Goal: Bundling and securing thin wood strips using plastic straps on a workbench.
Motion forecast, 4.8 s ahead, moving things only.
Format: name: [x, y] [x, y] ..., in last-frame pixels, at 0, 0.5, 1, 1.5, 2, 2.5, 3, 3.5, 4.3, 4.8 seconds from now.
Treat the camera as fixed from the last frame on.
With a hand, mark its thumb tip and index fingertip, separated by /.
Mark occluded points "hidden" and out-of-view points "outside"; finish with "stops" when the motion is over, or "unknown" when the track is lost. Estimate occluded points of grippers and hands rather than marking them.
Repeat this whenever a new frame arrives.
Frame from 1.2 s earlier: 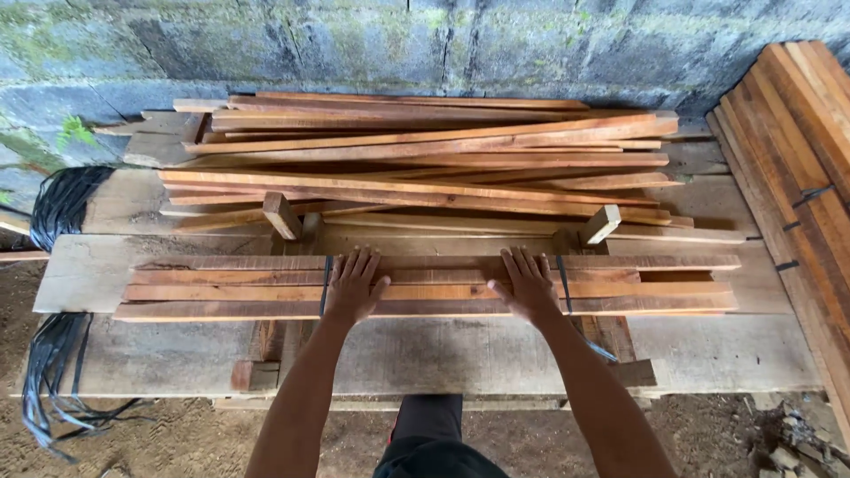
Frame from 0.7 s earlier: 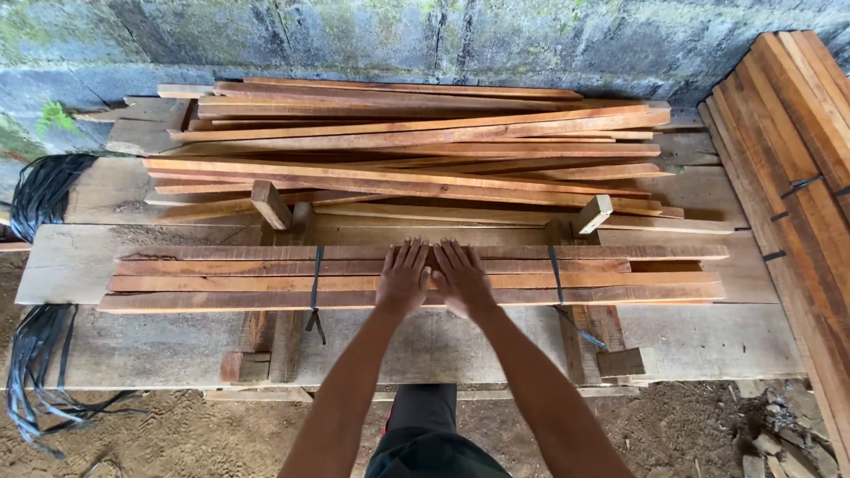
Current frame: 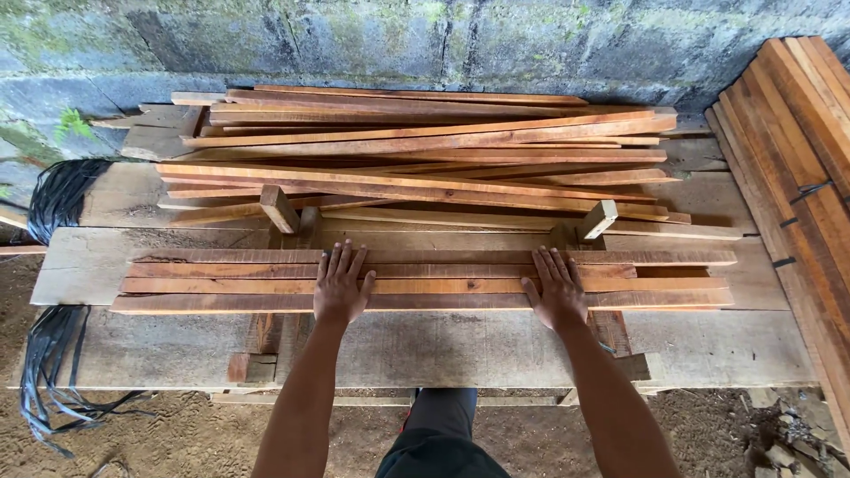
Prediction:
strapped bundle of wood strips: [426, 281] [426, 281] [422, 283] [425, 276] [422, 251] [424, 250] [433, 251] [425, 252] stops
left hand: [373, 275]/[364, 249] [381, 290]/[369, 263] [353, 304]/[381, 266] [354, 279]/[372, 261] [369, 266]/[370, 232] [437, 257]/[437, 235] [375, 268]/[370, 235] [393, 265]/[363, 241] [392, 262]/[364, 241] [399, 268]/[380, 238]
right hand: [521, 283]/[533, 252] [517, 286]/[532, 254] [543, 303]/[529, 266] [561, 291]/[544, 266] [543, 278]/[549, 234] [452, 273]/[453, 229] [498, 267]/[504, 238] [493, 266]/[518, 242] [494, 264]/[517, 240] [493, 266]/[511, 236]

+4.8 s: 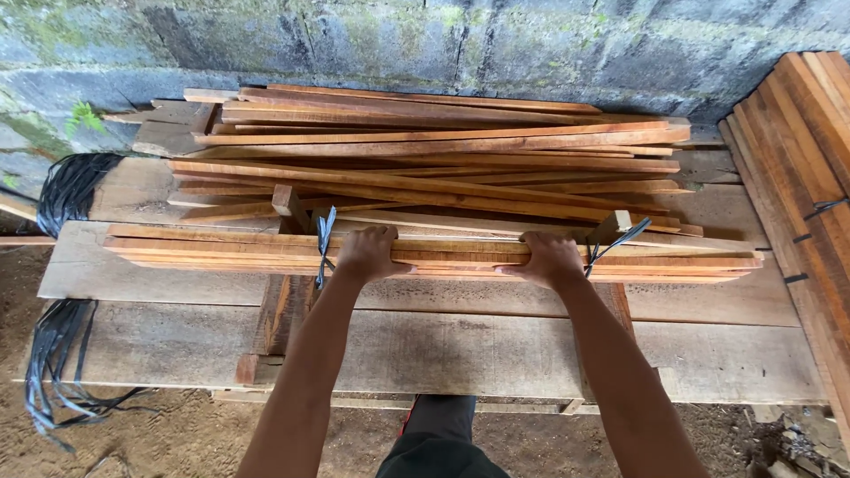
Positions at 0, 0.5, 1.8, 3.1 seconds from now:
strapped bundle of wood strips: [433, 256] [435, 258] [437, 288] [431, 286]
left hand: [408, 272]/[389, 242] [415, 272]/[390, 242] [404, 286]/[388, 256] [392, 282]/[384, 255]
right hand: [503, 273]/[523, 243] [499, 275]/[527, 254] [502, 289]/[524, 262] [508, 277]/[519, 255]

